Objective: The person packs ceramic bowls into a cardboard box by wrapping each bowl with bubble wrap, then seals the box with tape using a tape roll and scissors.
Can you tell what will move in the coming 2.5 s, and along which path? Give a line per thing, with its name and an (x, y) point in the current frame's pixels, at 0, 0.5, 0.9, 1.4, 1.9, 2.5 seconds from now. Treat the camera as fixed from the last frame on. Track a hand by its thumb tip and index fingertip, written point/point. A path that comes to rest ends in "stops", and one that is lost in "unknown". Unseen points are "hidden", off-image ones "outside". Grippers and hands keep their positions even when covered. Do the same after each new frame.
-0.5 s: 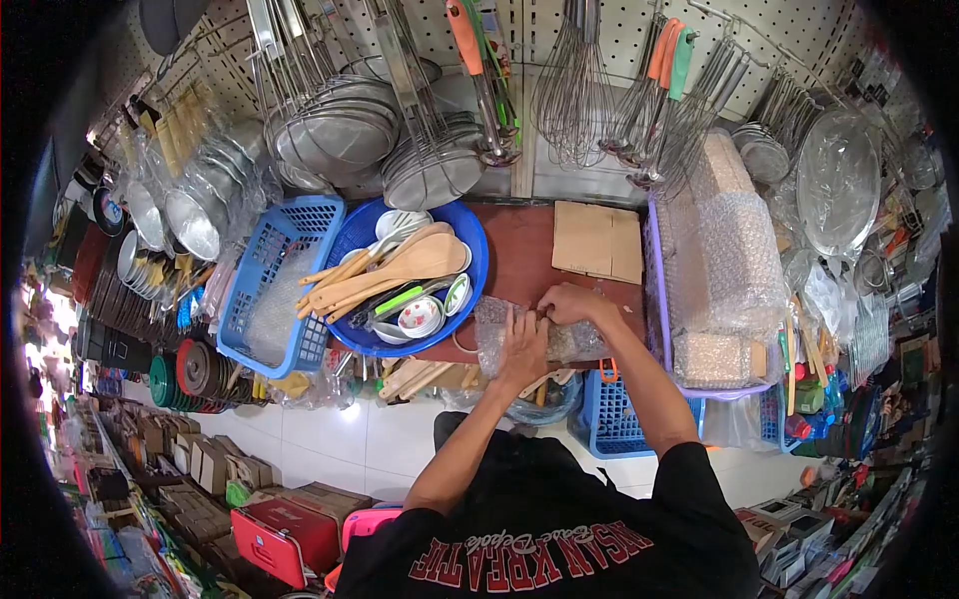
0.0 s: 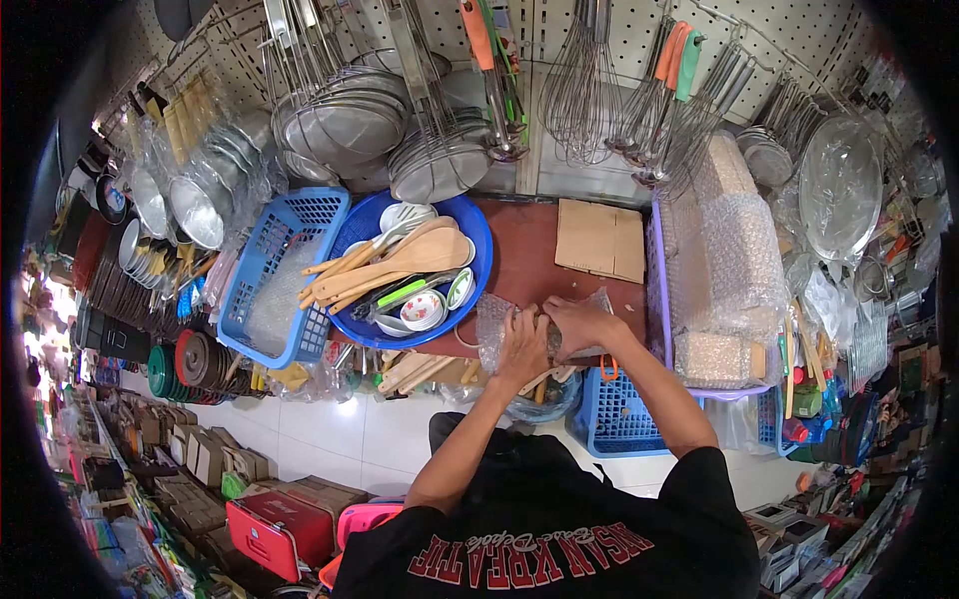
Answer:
right hand: (561, 358)/(549, 309) (560, 366)/(550, 315) (561, 367)/(552, 318) (559, 364)/(560, 315) (556, 344)/(558, 317) (601, 346)/(591, 323)

